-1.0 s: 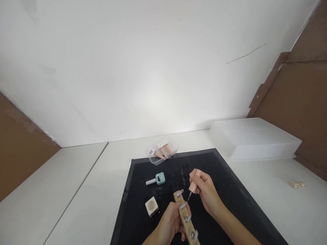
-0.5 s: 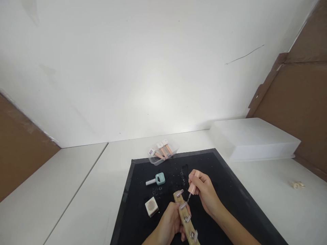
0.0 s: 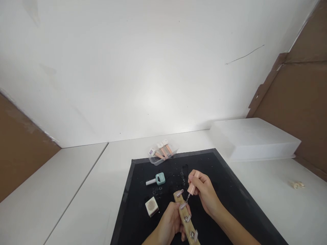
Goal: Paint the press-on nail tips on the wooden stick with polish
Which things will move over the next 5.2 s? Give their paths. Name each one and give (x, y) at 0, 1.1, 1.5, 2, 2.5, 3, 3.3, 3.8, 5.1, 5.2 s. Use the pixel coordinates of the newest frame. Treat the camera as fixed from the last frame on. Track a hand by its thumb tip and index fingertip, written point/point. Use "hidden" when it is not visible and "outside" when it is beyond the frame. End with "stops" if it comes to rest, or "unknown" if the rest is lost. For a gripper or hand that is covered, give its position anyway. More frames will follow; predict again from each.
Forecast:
nail polish brush with pink cap: (192, 187) (189, 193) (189, 194) (190, 194) (191, 194) (192, 193) (194, 191) (191, 191) (193, 189) (194, 188)
right hand: (188, 176)/(191, 184) (185, 183)/(189, 192) (187, 184)/(190, 194) (187, 184)/(191, 196) (188, 184)/(194, 197) (190, 182)/(199, 198) (192, 180)/(199, 195) (189, 180)/(192, 190) (189, 178)/(195, 190) (190, 177)/(196, 189)

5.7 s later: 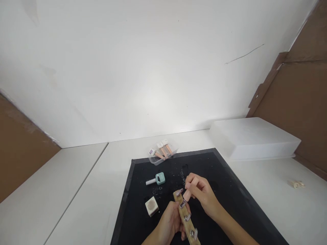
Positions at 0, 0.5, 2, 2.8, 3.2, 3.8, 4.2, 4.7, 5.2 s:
nail polish brush with pink cap: (189, 193) (192, 190) (193, 188) (189, 183) (188, 175) (191, 182) (192, 193) (191, 197) (191, 198)
right hand: (186, 182)/(189, 191) (189, 179)/(196, 190) (188, 175)/(193, 188) (191, 174)/(185, 180) (196, 170)/(185, 169) (193, 173)/(196, 188) (189, 177)/(200, 201) (186, 179)/(197, 203) (185, 181)/(198, 203)

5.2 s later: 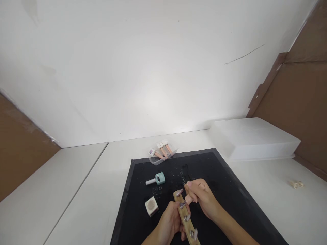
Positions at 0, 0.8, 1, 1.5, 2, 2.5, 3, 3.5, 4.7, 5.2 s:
nail polish brush with pink cap: (191, 197) (191, 196) (191, 196) (190, 197) (193, 193) (189, 188) (190, 194) (189, 195) (192, 189) (189, 193)
right hand: (185, 181)/(198, 203) (187, 179)/(199, 202) (186, 181)/(197, 204) (185, 185)/(197, 206) (188, 179)/(198, 202) (187, 183)/(189, 187) (185, 180)/(190, 193) (183, 181)/(189, 193) (186, 173)/(191, 188) (182, 179)/(188, 190)

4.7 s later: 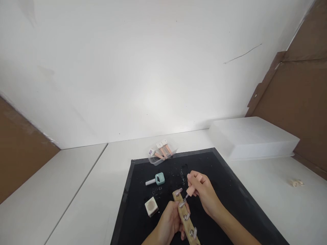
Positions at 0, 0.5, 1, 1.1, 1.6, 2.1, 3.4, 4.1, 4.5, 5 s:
nail polish brush with pink cap: (192, 189) (188, 192) (190, 190) (191, 189) (192, 188) (190, 192) (190, 194) (194, 190) (193, 197) (192, 200)
right hand: (186, 173)/(191, 187) (182, 179)/(188, 189) (184, 174)/(190, 188) (184, 173)/(191, 187) (187, 173)/(192, 186) (184, 178)/(190, 191) (185, 182)/(191, 194) (187, 178)/(194, 189) (184, 181)/(192, 194) (181, 183)/(190, 196)

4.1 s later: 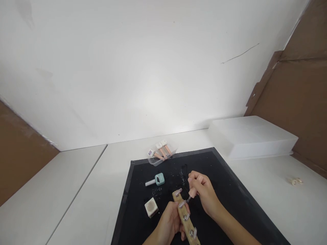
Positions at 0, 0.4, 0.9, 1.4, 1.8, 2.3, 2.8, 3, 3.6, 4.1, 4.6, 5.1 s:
nail polish brush with pink cap: (194, 191) (193, 197) (191, 200) (195, 196) (193, 198) (193, 198) (193, 199) (191, 200) (194, 194) (192, 198) (192, 193) (191, 197)
left hand: (180, 199)/(191, 212) (179, 198)/(189, 211) (180, 197)/(189, 209) (180, 199)/(189, 212) (180, 198)/(189, 210) (180, 198)/(189, 211) (179, 198)/(188, 210) (178, 197)/(189, 207) stops
right hand: (187, 178)/(194, 189) (183, 182)/(192, 194) (181, 183)/(190, 196) (184, 179)/(193, 192) (184, 183)/(191, 196) (183, 183)/(192, 195) (184, 184)/(191, 197) (183, 186)/(191, 200) (186, 179)/(193, 193) (183, 183)/(192, 196) (185, 179)/(193, 192) (183, 182)/(191, 195)

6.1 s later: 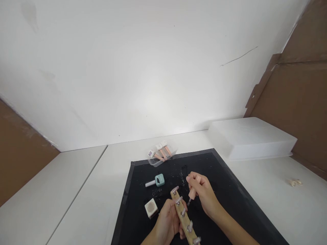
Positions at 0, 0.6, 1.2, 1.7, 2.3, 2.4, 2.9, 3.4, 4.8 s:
nail polish brush with pink cap: (193, 191) (192, 195) (192, 204) (192, 204) (193, 200) (194, 199) (192, 205) (193, 199) (192, 197)
right hand: (185, 175)/(193, 189) (185, 178)/(189, 192) (181, 189)/(187, 199) (180, 189)/(186, 199) (182, 182)/(192, 196) (183, 181)/(192, 195) (181, 189)/(188, 202) (182, 182)/(191, 195) (181, 180)/(191, 193)

